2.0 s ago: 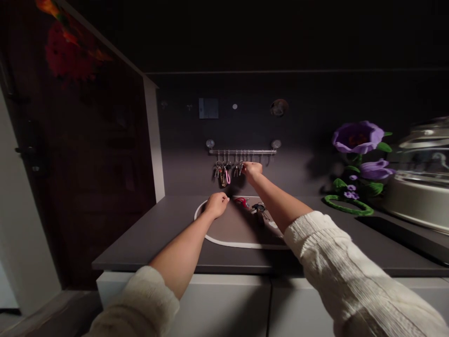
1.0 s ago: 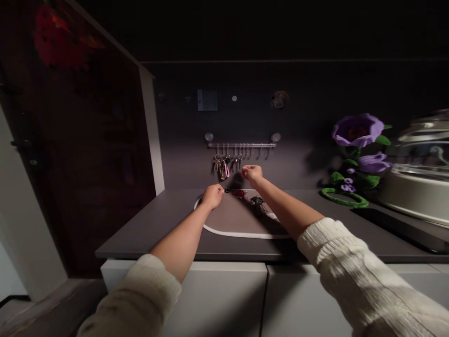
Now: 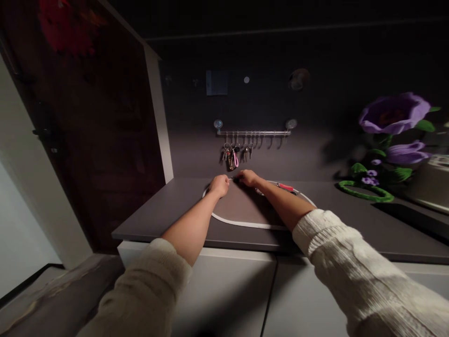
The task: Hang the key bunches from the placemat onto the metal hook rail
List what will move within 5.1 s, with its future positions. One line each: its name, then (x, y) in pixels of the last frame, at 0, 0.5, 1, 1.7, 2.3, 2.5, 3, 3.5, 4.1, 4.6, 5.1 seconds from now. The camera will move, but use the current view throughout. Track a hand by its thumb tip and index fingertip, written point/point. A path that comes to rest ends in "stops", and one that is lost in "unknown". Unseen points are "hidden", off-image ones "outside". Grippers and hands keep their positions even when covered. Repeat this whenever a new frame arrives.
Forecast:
small dark-headed key bunch: (237, 181) (238, 180) (238, 180) (243, 180) (247, 178) (252, 173) (262, 150) (259, 149) (260, 153) stops
left hand: (227, 183)/(230, 184) (227, 184)/(230, 184) (229, 181)/(232, 180) (240, 178)/(241, 178) (243, 174)/(241, 175) (245, 176)/(242, 174) (241, 184)/(242, 185) (241, 184)/(242, 185) (240, 184)/(242, 185) (239, 186)/(240, 187) (239, 186)/(241, 183)
right hand: (242, 182)/(235, 180) (242, 180)/(238, 180) (242, 178)/(240, 178) (242, 176)/(243, 175) (242, 173)/(245, 176) (246, 169)/(249, 171) (258, 145)/(259, 147) (259, 143)/(258, 143) (259, 148)/(258, 147) (258, 151)/(259, 150) (262, 166)/(263, 164)

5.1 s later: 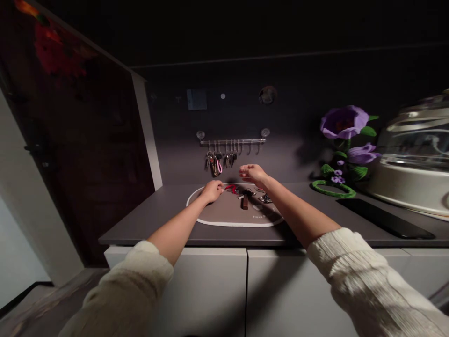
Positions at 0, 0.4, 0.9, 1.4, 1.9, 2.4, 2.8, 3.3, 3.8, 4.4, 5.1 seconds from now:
key bunch with red loop: (231, 189) (231, 189) (232, 189) (230, 186) (228, 178) (235, 176) (235, 177) (234, 178) (241, 172) (240, 158) (240, 159)
left hand: (222, 190)/(224, 187) (228, 186)/(229, 182) (227, 186)/(228, 187) (229, 176)/(229, 178) (224, 167)/(228, 169) (231, 167)/(235, 171) (233, 171)/(234, 171) (231, 168)/(231, 171) (229, 181)/(230, 188) (229, 184)/(231, 191) (230, 185)/(232, 191)
right hand: (241, 171)/(241, 169) (243, 178)/(243, 177) (239, 181)/(240, 181) (239, 181)/(238, 183) (235, 176)/(235, 176) (233, 177)/(235, 171) (232, 176)/(233, 172) (232, 175)/(233, 177) (239, 166)/(240, 168) (240, 152)/(240, 152) (239, 152)/(240, 152)

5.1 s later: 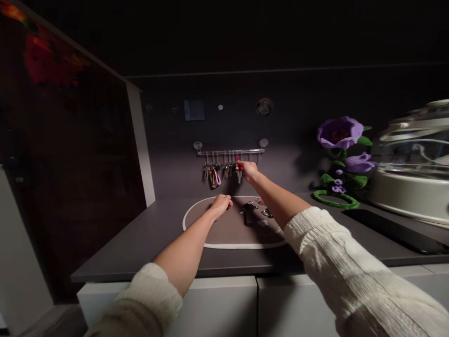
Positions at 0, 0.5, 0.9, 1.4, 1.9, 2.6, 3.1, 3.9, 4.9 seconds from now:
key bunch with brown fob: (248, 213) (248, 213) (248, 213) (248, 213) (248, 213) (246, 212) (238, 207) (233, 197) (238, 193)
left hand: (229, 198)/(231, 205) (230, 198)/(232, 205) (230, 198)/(232, 205) (230, 196)/(233, 205) (240, 202)/(241, 204) (249, 215)/(246, 209) (240, 201)/(240, 199) (229, 190)/(231, 184) (227, 190)/(231, 184)
right hand: (238, 162)/(238, 162) (237, 161)/(238, 161) (238, 162)/(239, 162) (238, 167)/(237, 168) (245, 180)/(246, 179) (253, 199)/(251, 198) (251, 199)/(249, 198) (241, 199)/(239, 196) (248, 185)/(248, 187)

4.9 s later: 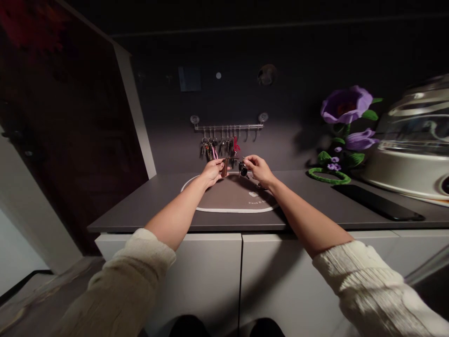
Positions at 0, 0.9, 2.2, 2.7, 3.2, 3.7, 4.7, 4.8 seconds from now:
key bunch with brown fob: (234, 168) (240, 170) (240, 147) (241, 148) stops
left hand: (224, 164)/(228, 159) (235, 178)/(241, 170) (232, 172)/(232, 177) (232, 172)/(232, 178) (232, 172)/(232, 178) (234, 176)/(234, 180) (259, 184)/(259, 185) (258, 184)/(259, 187)
right hand: (243, 159)/(244, 162) (247, 156)/(248, 160) (244, 133)/(245, 134) (244, 137)/(245, 137) (243, 138)/(243, 141) (247, 145)/(247, 143) (263, 175)/(262, 177) (262, 176)/(261, 178)

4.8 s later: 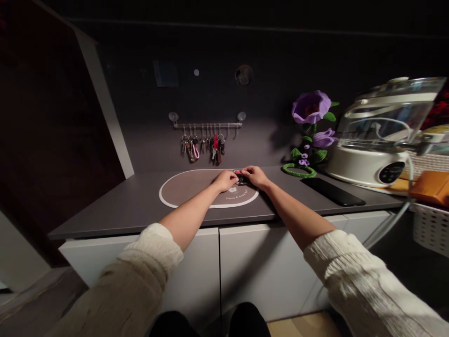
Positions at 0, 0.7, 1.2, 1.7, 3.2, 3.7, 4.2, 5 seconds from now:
key bunch with round black fob: (242, 181) (238, 179) (233, 176) (234, 175) (235, 162) (232, 151) (230, 142) (229, 145)
left hand: (238, 180)/(239, 182) (234, 179)/(235, 179) (229, 170)/(230, 169) (234, 165)/(228, 164) (225, 165)/(226, 169) (225, 168)/(226, 172) stops
right hand: (241, 172)/(241, 174) (239, 170)/(238, 173) (235, 169)/(236, 171) (234, 166)/(239, 173) (237, 150)/(237, 153) unknown

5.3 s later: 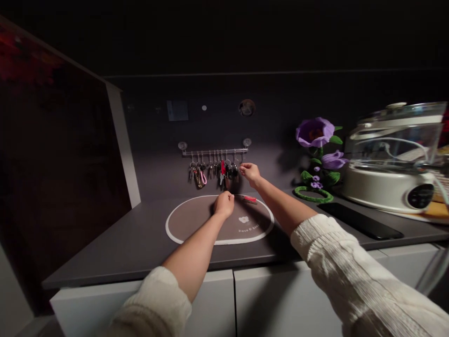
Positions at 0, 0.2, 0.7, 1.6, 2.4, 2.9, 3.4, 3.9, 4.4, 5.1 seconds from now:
key ring with flat red tag: (250, 199) (250, 199) (247, 197) (243, 197) (242, 196) (245, 185) (248, 163) (248, 164) (248, 167) (243, 168)
left hand: (233, 195)/(234, 199) (233, 196)/(235, 199) (234, 198)/(235, 199) (233, 200)/(235, 201) (232, 196)/(235, 197) (233, 197)/(236, 199) (234, 197)/(237, 200) (234, 198)/(237, 200) (233, 197)/(235, 199) (212, 213)/(193, 179)
right hand: (239, 167)/(239, 166) (242, 174)/(242, 174) (245, 197)/(245, 198) (242, 197)/(242, 197) (243, 188)/(243, 189) (245, 176)/(247, 178) (249, 158)/(248, 157) (248, 158)/(247, 158) (248, 165)/(246, 164) (227, 202)/(240, 171)

